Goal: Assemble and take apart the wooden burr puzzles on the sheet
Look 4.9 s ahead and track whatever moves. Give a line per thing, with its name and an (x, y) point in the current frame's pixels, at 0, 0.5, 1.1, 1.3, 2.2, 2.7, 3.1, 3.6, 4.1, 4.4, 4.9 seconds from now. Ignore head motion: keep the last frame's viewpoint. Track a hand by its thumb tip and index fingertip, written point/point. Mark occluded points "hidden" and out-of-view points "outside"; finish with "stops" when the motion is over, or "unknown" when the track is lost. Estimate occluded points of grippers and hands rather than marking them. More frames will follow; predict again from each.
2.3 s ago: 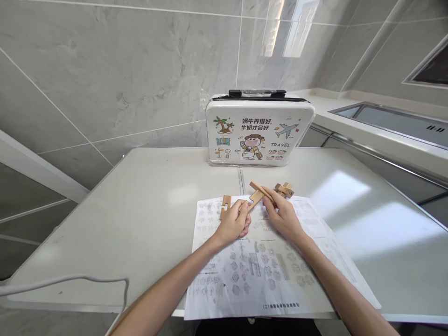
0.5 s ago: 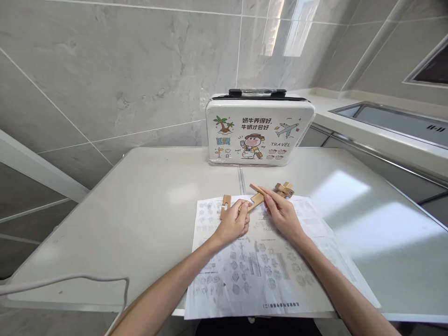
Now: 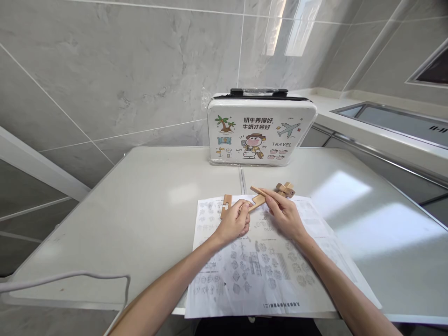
flat slotted wooden puzzle piece: (260, 192) (260, 192) (260, 191) (259, 191) (258, 194) (257, 194) (257, 193) (256, 193) (251, 199) stops
right hand: (268, 197)/(259, 190) (266, 198)/(258, 188) (264, 198)/(257, 188) (263, 199)/(256, 187) (261, 203)/(254, 187) (262, 203)/(254, 187) (263, 204)/(254, 187) (263, 205)/(254, 187) (257, 208)/(247, 191) (257, 207)/(249, 191) (258, 205)/(249, 190)

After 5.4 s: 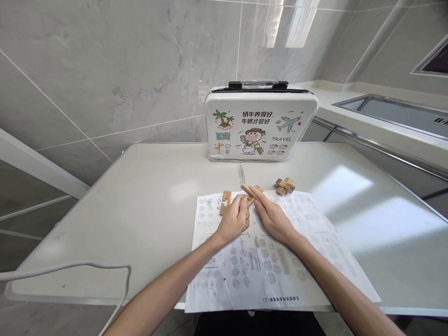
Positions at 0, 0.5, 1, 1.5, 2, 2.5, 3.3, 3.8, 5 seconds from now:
flat slotted wooden puzzle piece: (250, 193) (239, 183) (239, 185) (241, 185) (237, 182) (246, 190) (264, 211) (263, 212) (279, 209)
flat notched wooden puzzle piece: (253, 197) (241, 181) (240, 184) (243, 182) (240, 182) (247, 190) (259, 213) (255, 215) (281, 208)
flat notched wooden puzzle piece: (225, 203) (233, 207) (241, 212) (247, 212) (247, 213) (264, 188) (265, 204) (263, 209) (279, 208)
left hand: (250, 198)/(253, 204) (236, 188)/(241, 192) (234, 187)/(240, 195) (238, 188)/(241, 194) (233, 188)/(236, 189) (241, 194)/(245, 195) (252, 217)/(257, 220) (252, 217)/(258, 217) (253, 217)/(251, 204)
right hand: (256, 202)/(248, 186) (256, 203)/(261, 178) (252, 206)/(247, 198) (244, 218)/(243, 209) (246, 215)/(248, 211) (267, 194)/(264, 198) (274, 213)/(271, 200) (270, 213)/(274, 205) (287, 212)/(295, 204)

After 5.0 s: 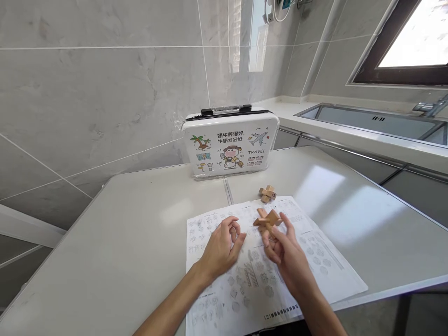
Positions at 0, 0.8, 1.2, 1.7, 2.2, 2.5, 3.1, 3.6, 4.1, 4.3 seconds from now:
flat slotted wooden puzzle piece: (267, 220) (290, 199) (289, 198) stops
flat notched wooden puzzle piece: (267, 219) (290, 199) (289, 198) stops
flat notched wooden puzzle piece: (266, 220) (289, 199) stops
left hand: (243, 234)/(240, 221) (237, 229)/(239, 224) (238, 231)/(240, 225) (238, 232)/(242, 226) (238, 233)/(242, 228) (239, 234)/(244, 230) (240, 234)/(245, 236) stops
right hand: (272, 223)/(280, 213) (285, 203)/(300, 191) (285, 203)/(296, 191) (283, 205)/(301, 191) (277, 237)/(284, 225) (273, 240)/(269, 240) (272, 244)/(267, 245) stops

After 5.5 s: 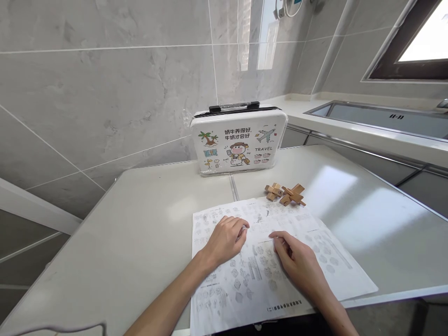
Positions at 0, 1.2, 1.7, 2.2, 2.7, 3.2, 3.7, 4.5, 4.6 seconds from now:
left hand: (245, 230)/(250, 231) (245, 230)/(250, 231) (245, 230)/(249, 231) (244, 229)/(249, 230) (245, 227)/(249, 229) (246, 225)/(250, 227) (248, 221)/(250, 224) stops
right hand: (275, 240)/(270, 241) (275, 240)/(270, 241) (260, 218)/(258, 220) (260, 188)/(258, 191) (269, 181)/(261, 182) (280, 178)/(271, 186) (275, 180)/(271, 187) (268, 184)/(264, 191) (267, 185)/(263, 191)

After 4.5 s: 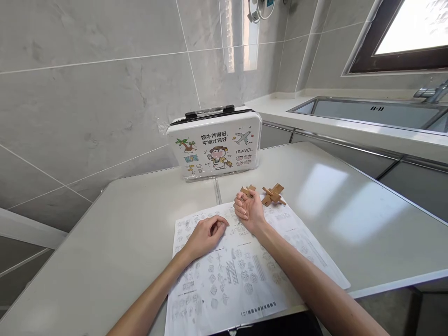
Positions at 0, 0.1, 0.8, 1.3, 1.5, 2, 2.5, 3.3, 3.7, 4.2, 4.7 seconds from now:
small chunky wooden burr puzzle: (248, 191) (248, 191) (230, 197) (220, 206) (218, 209) (220, 213) (216, 213) (216, 217) (217, 216) (216, 215) (212, 213)
left hand: (226, 225)/(228, 228) (226, 225)/(229, 228) (218, 215)/(220, 215) (210, 213)/(222, 208) (210, 212)/(223, 211) (212, 212)/(225, 211) (212, 211)/(220, 206) (217, 225)/(217, 207) (224, 226)/(214, 205) (224, 224)/(213, 206) (217, 217)/(213, 203)
right hand: (247, 189)/(243, 197) (246, 190)/(242, 197) (228, 202)/(228, 219) (218, 217)/(223, 232) (217, 222)/(222, 235) (221, 225)/(228, 238) (216, 222)/(226, 229) (216, 222)/(224, 230) (221, 225)/(215, 224) (218, 226)/(217, 214) (213, 223)/(216, 207)

